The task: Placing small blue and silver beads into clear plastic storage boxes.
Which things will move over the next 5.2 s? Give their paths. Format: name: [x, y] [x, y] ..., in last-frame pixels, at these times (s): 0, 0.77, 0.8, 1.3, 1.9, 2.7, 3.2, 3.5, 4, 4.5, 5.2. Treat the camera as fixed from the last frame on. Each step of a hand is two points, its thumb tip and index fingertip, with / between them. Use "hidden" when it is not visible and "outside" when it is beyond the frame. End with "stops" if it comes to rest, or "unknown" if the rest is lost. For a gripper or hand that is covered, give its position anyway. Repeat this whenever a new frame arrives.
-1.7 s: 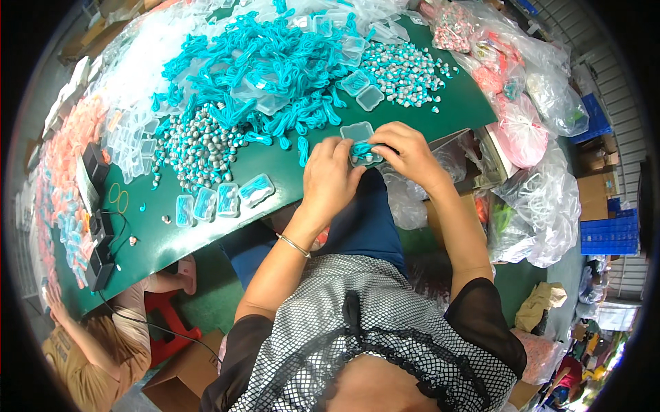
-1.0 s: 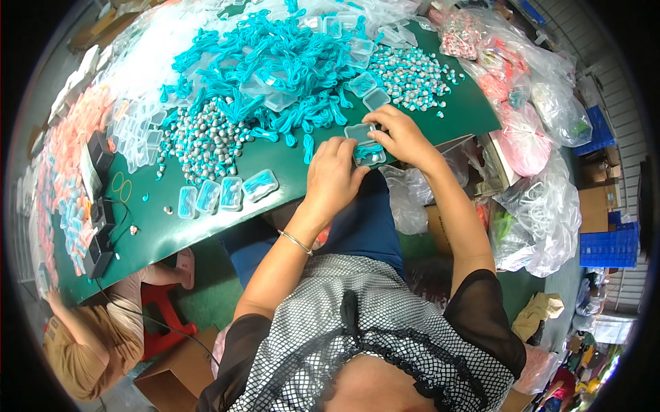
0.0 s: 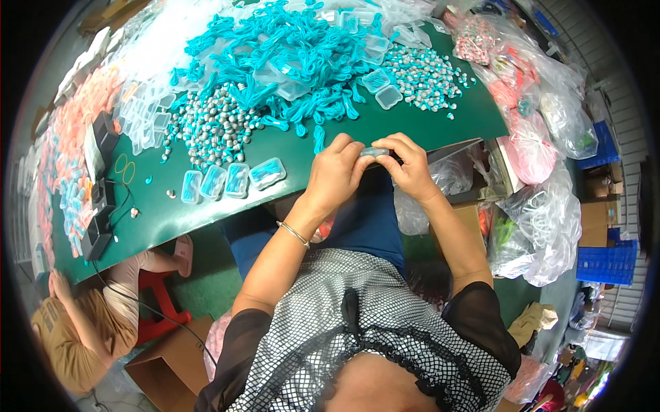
clear plastic box: [373, 152] [331, 173] [331, 174] [319, 172] [243, 196] hidden hidden [204, 179] [94, 193] hidden hidden
filled clear plastic box: [237, 180] [237, 180] [237, 180] [237, 180] [237, 180] [225, 180] [230, 181] [209, 174] [97, 188] hidden hidden
filled clear plastic box: [267, 173] [267, 173] [267, 173] [267, 173] [267, 173] [251, 180] [253, 173] [231, 154] [101, 182] hidden hidden
left hand: [370, 158]/[363, 147] [331, 190]/[321, 160] [331, 190]/[322, 162] [317, 182]/[310, 161] [250, 202]/[238, 185] [230, 193]/[211, 169] [234, 191]/[215, 167] [220, 185]/[194, 163] [83, 186]/[85, 176] [49, 190]/[53, 190] [154, 146]/[153, 132]
right hand: [378, 159]/[376, 144] [339, 182]/[334, 157] [339, 183]/[334, 159] [328, 183]/[325, 160] [281, 194]/[265, 162] [256, 195]/[243, 167] [255, 184]/[245, 168] [220, 173]/[216, 157] [82, 175]/[87, 170] [167, 172]/[140, 157] [329, 114]/[327, 103]

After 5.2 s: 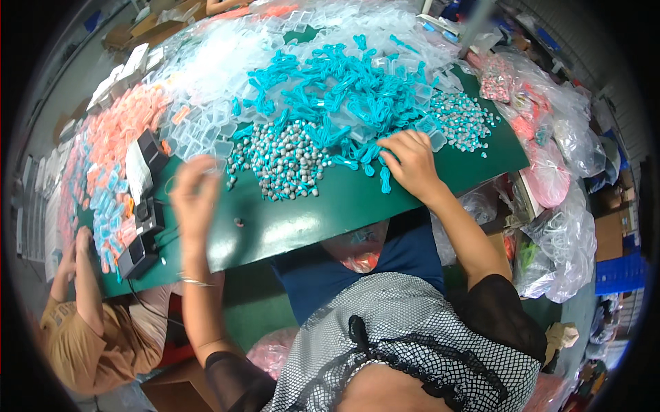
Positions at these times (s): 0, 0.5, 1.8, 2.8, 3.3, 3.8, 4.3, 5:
clear plastic box: [363, 134] [360, 130] [417, 173] [419, 178] [419, 178] [419, 178] [419, 178] [405, 178]
blue and silver bead: hidden hidden hidden hidden [442, 154] [438, 164] [420, 184] [412, 187]
left hand: [214, 175]/[213, 162] [350, 180]/[346, 167] [291, 172]/[288, 160] [320, 185]/[320, 174] [307, 178]/[312, 170] [314, 170]/[313, 166] [397, 189]/[392, 182] [402, 196]/[398, 186]
right hand: [383, 155]/[382, 145] [378, 138]/[375, 126] [410, 174]/[414, 177] [439, 144]/[441, 136] [442, 153]/[441, 147] [436, 166]/[433, 158] [417, 186]/[417, 179] [412, 184]/[411, 180]

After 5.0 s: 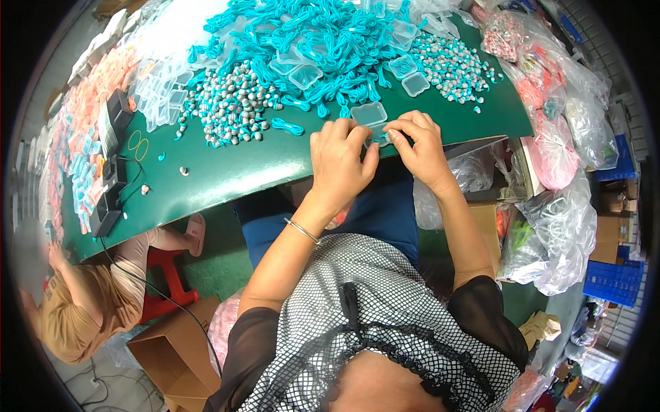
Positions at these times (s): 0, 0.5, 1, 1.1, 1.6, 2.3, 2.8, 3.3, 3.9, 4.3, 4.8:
clear plastic box: [371, 124] [374, 126] [372, 129] [372, 130] [372, 129] [380, 143] [316, 167] [268, 168] [219, 171] stops
clear plastic box: [409, 75] [409, 75] [409, 75] [409, 75] [409, 75] [409, 75] [406, 78] [376, 120] stops
blue cord bundle: [372, 92] [374, 93] [380, 128] [375, 132] [375, 135] hidden hidden hidden hidden hidden hidden
blue and silver bead: hidden hidden hidden hidden hidden hidden hidden hidden hidden [306, 143] [339, 140]
blue and silver bead: hidden hidden hidden hidden hidden hidden hidden hidden hidden [424, 89] [384, 129]
left hand: [373, 147]/[369, 134] [376, 153]/[370, 128] [369, 157]/[364, 129] [370, 157]/[362, 130] [369, 157]/[361, 129] [376, 152]/[369, 138] [313, 181]/[304, 161] [244, 158]/[234, 149] [286, 141]/[285, 136] [303, 147]/[299, 137] [369, 135]/[369, 128]
right hand: [389, 135]/[389, 130] [376, 99]/[382, 94] [400, 128]/[400, 122] [393, 133]/[394, 127] [389, 116]/[385, 103] [385, 150]/[383, 133] [411, 103]/[413, 97] [371, 145]/[375, 140] [434, 81]/[435, 75] [426, 92]/[427, 88] [394, 136]/[393, 133]

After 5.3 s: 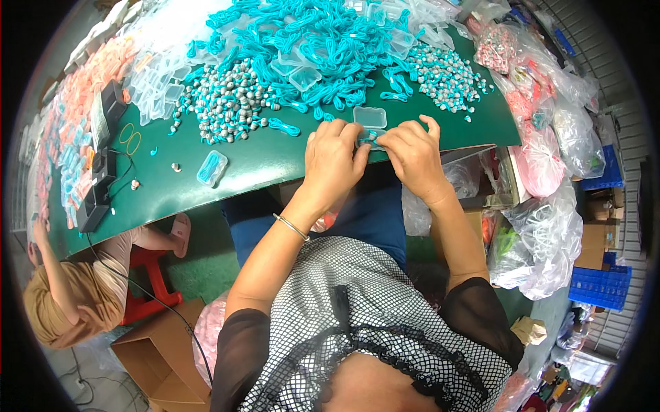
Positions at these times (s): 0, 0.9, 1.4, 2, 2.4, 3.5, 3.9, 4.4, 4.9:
blue cord bundle: [393, 96] [393, 96] [393, 96] [393, 96] [393, 96] [380, 103] [390, 101] [366, 139] [371, 135]
blue and silver bead: hidden hidden [396, 133] [373, 142] [371, 142] [375, 139] [375, 139] hidden hidden
right hand: [387, 146]/[382, 143] [386, 140]/[386, 138] [405, 132]/[406, 130] [384, 142]/[382, 137] [382, 143]/[383, 139] [393, 119]/[391, 109] [396, 108]/[396, 101] [380, 143]/[374, 136] [378, 120]/[377, 108]

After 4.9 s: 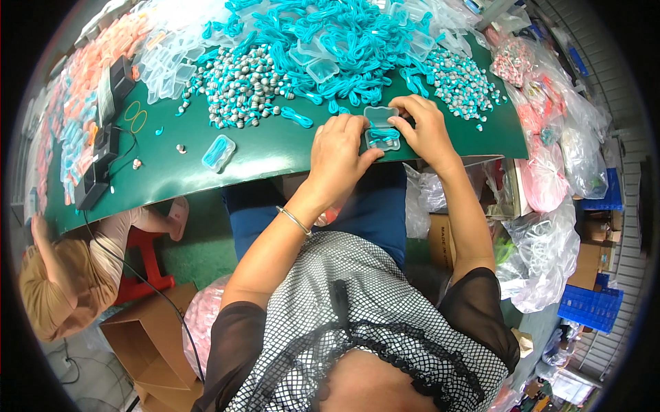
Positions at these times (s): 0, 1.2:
clear plastic box: [382, 129] [376, 143]
left hand: [376, 153]/[367, 124] [372, 157]/[366, 137]
right hand: [391, 119]/[392, 107] [382, 149]/[382, 130]

